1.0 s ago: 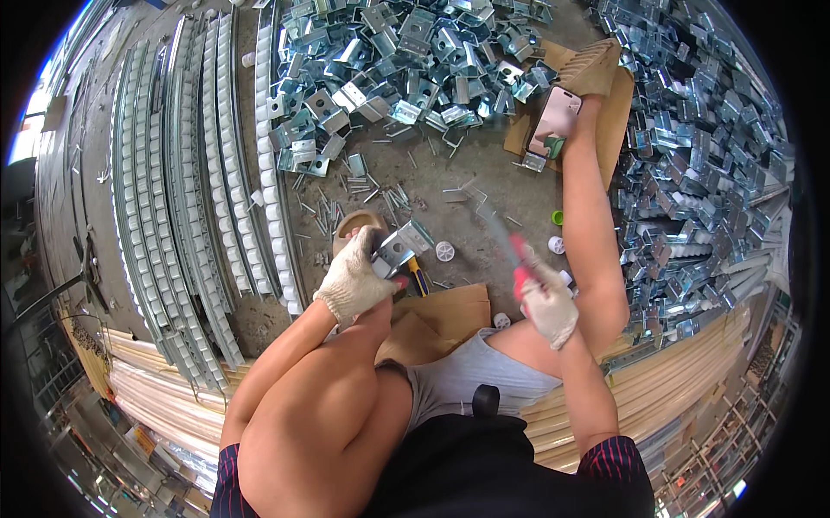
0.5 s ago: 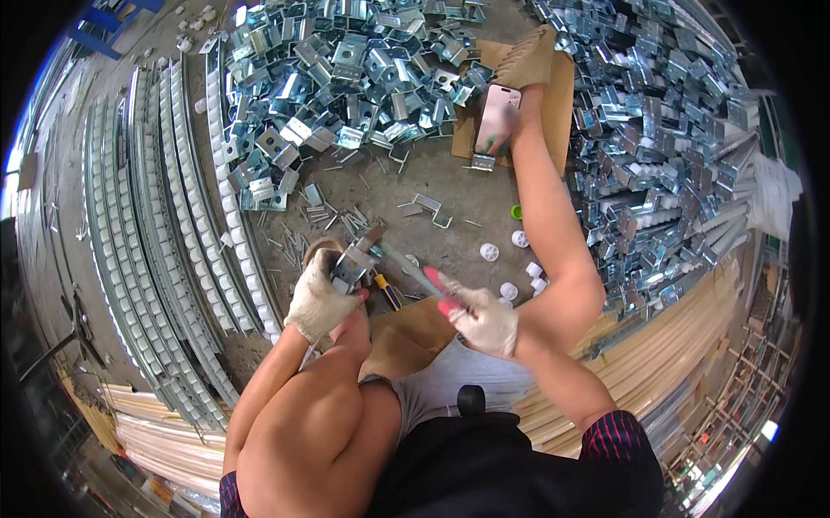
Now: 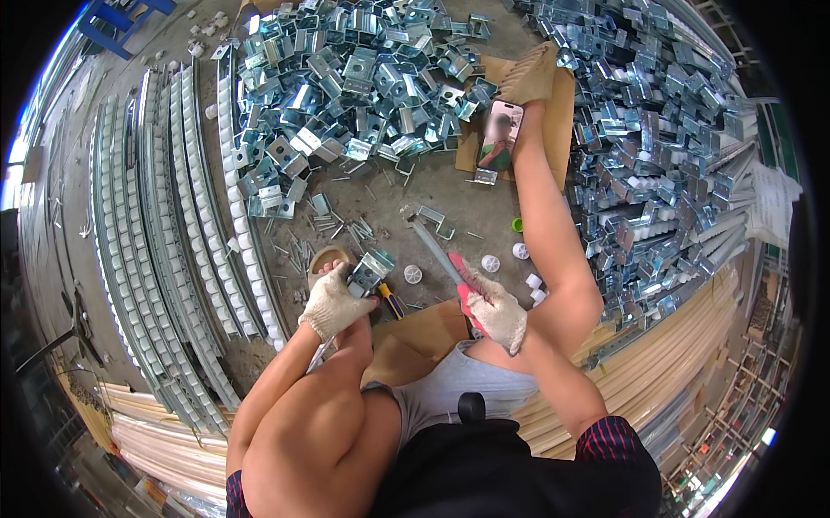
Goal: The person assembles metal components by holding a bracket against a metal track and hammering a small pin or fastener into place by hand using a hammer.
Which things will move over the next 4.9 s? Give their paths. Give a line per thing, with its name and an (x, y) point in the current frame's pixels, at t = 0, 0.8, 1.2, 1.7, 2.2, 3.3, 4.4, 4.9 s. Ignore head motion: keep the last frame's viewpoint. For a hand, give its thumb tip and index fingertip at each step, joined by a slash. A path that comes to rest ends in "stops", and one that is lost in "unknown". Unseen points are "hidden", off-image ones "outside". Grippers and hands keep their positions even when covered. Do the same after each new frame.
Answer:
hammer with metal handle: (437, 251) (483, 228) (432, 286) (443, 289) (460, 254) (392, 253) (409, 257) (409, 257)
metal roller track with end bracket: (361, 281) (359, 285) (361, 282) (372, 283) (369, 283) (344, 307) (162, 339) (597, 66)
left hand: (376, 304)/(357, 276) (378, 303)/(348, 268) (384, 300)/(353, 266) (388, 305)/(359, 272) (387, 302)/(357, 270) (351, 332)/(330, 290) (246, 344)/(252, 320) (299, 293)/(279, 235)
right hand: (468, 306)/(451, 268) (482, 307)/(471, 269) (486, 312)/(467, 275) (482, 313)/(468, 275) (479, 314)/(455, 279) (422, 289)/(413, 255) (352, 343)/(330, 292) (527, 239)/(553, 206)

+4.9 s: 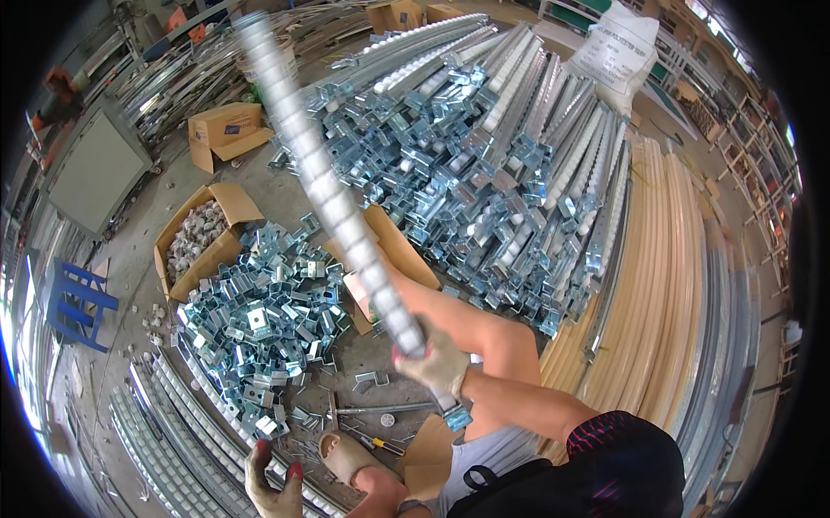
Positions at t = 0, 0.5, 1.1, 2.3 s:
metal roller track with end bracket: (340, 214) (385, 82) hidden hidden
left hand: (294, 469)/(261, 444) (303, 472)/(279, 445) (315, 478)/(296, 454) (301, 487)/(287, 496)
right hand: (392, 355)/(395, 320) (409, 49)/(404, 76) (428, 283)/(433, 266) (434, 274)/(435, 265)

